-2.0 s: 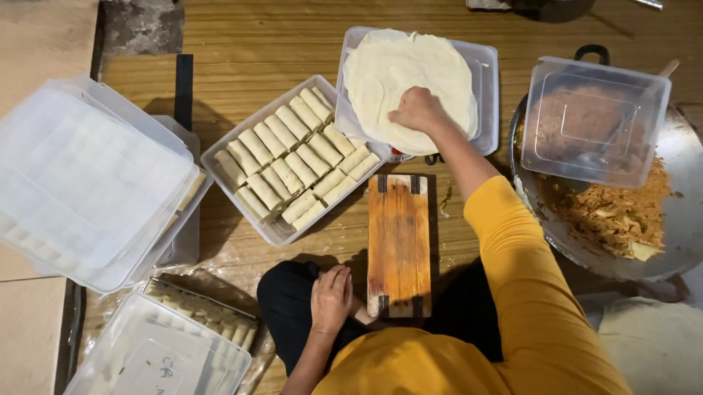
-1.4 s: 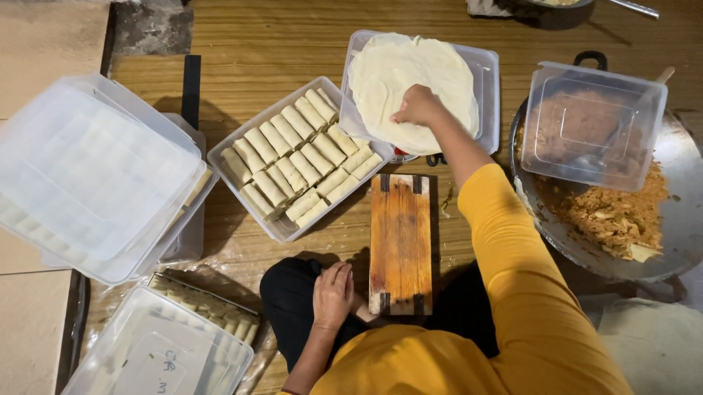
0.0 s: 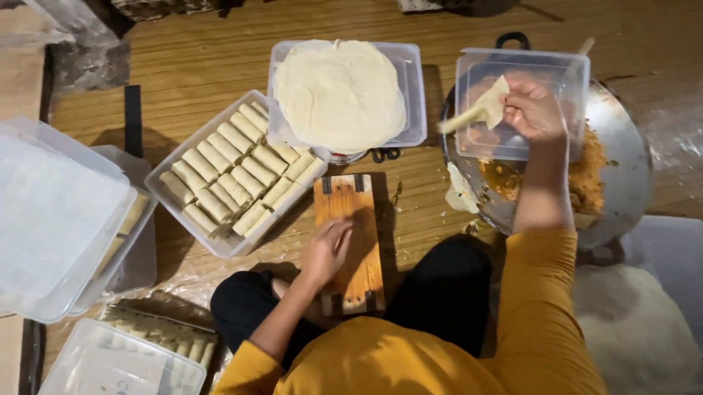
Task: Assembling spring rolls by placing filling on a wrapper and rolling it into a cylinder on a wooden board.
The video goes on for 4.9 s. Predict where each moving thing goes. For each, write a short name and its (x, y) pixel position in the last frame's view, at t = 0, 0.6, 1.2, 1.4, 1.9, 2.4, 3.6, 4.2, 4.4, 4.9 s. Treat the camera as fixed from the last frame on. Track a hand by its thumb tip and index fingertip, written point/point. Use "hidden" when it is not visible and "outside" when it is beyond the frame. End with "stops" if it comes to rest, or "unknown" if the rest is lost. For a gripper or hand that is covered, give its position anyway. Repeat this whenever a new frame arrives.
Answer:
thin round spring roll wrapper: (483, 108) (406, 228) (377, 279) (354, 259) (352, 232) (351, 201) (352, 221) stops
portion of orange shredded filling: hidden hidden hidden hidden hidden hidden hidden hidden (573, 157) (452, 167)
left hand: (351, 231)/(353, 224) (394, 180)/(412, 202) (344, 226)/(353, 260) (337, 271)/(340, 264) (322, 233)/(325, 227) (327, 202)/(329, 195) (366, 257)/(350, 228) (363, 259)/(347, 230) (362, 258)/(346, 229) (358, 253)/(341, 226)
right hand: (508, 100)/(508, 84) (411, 226)/(396, 213) (384, 215)/(368, 244) (382, 258)/(380, 244) (373, 226)/(370, 216) (376, 191)/(369, 184) (531, 178)/(533, 180) (557, 176)/(563, 174) (566, 166)/(562, 168) (465, 170)/(467, 165)

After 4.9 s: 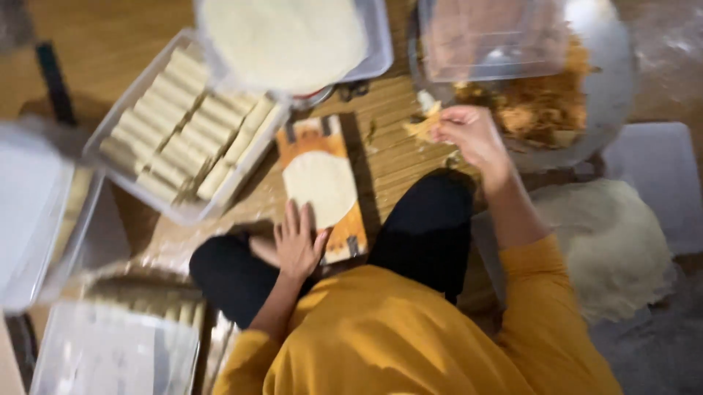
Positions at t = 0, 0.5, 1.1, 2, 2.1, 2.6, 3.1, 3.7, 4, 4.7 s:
portion of orange shredded filling: (424, 125) (319, 201) (312, 211) (320, 204) (318, 204) (320, 206) (330, 204) (323, 206) (321, 210) (315, 209)
left hand: (328, 232)/(307, 205) (298, 223)/(294, 220) (294, 211)/(294, 209) (311, 211)/(305, 208) (310, 211)/(307, 209) (304, 211)/(305, 207) (329, 204)/(322, 202) (276, 221)/(276, 220) (282, 222)/(285, 221) (289, 263)/(291, 257)
right hand: (439, 128)/(441, 121) (328, 206)/(325, 196) (309, 202)/(309, 198) (330, 206)/(329, 196) (324, 209)/(323, 203) (329, 198)/(325, 193) (338, 208)/(338, 201) (337, 202)/(332, 195) (332, 208)/(329, 201) (308, 247)/(299, 244)

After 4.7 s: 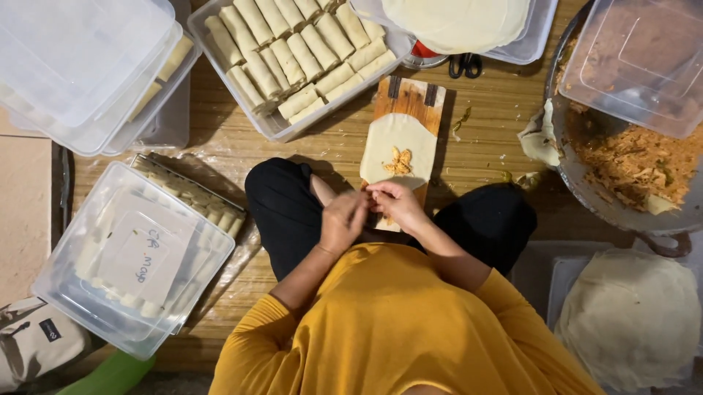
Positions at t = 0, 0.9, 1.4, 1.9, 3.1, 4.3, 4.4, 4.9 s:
left hand: (366, 201)/(368, 196) (348, 191)/(349, 184) (388, 171)/(390, 161) (394, 155)/(395, 148) (398, 161)/(392, 158) (389, 175)/(393, 157) (389, 175)/(394, 157) (385, 169)/(382, 165)
right hand: (375, 194)/(367, 188) (400, 163)/(401, 155) (408, 167)/(406, 165) (411, 157)/(409, 148) (409, 162)/(410, 157) (401, 175)/(402, 164) (401, 171)/(400, 168) (405, 169)/(403, 167)

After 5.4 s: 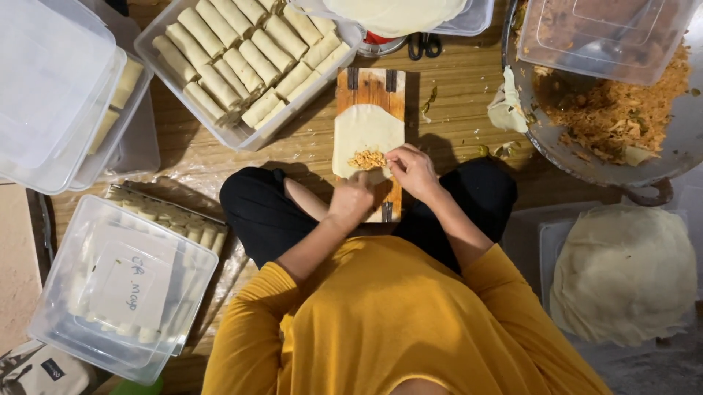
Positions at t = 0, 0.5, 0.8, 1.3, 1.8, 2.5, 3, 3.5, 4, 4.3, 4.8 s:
thin round spring roll wrapper: (368, 143) (370, 140) (370, 138) (370, 136) (368, 135) (364, 134) (356, 134) (362, 138) (358, 135) (364, 134) (363, 133)
left hand: (364, 184)/(365, 184) (371, 181)/(366, 172) (363, 168)/(364, 164) (361, 156)/(356, 153) (380, 178)/(381, 155) (379, 188)/(384, 157) (371, 175)/(376, 151) (365, 173)/(357, 145) (338, 161)/(333, 162) (362, 166)/(358, 158) (357, 166)/(361, 156)
right hand: (390, 164)/(386, 159) (381, 177)/(381, 173) (382, 164)/(378, 162) (382, 157)/(382, 145) (386, 154)/(384, 140) (383, 201)/(399, 179) (373, 204)/(396, 174) (394, 177)/(406, 160) (347, 164)/(348, 165) (351, 137)/(353, 126) (358, 136)/(363, 120)

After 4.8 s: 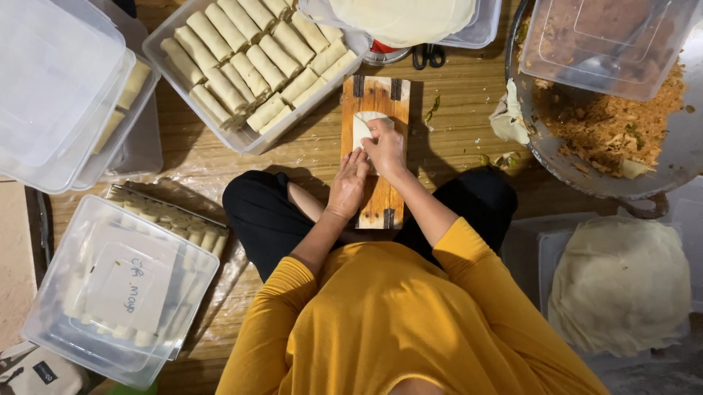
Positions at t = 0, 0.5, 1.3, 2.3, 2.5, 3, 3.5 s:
thin round spring roll wrapper: (368, 138) (371, 142) (376, 144) (375, 138) (376, 137) (377, 133) (376, 126)
left hand: (362, 171)/(366, 161) (380, 175)/(372, 157) (378, 170)/(376, 167) (366, 154)/(370, 143) (362, 167)/(363, 150) (365, 134)/(371, 121) (367, 134)/(364, 119)
right hand: (363, 141)/(368, 125) (379, 142)/(384, 132) (379, 179)/(382, 170) (381, 152)/(383, 148) (382, 166)/(382, 149) (385, 135)/(387, 130) (385, 135)/(387, 123)

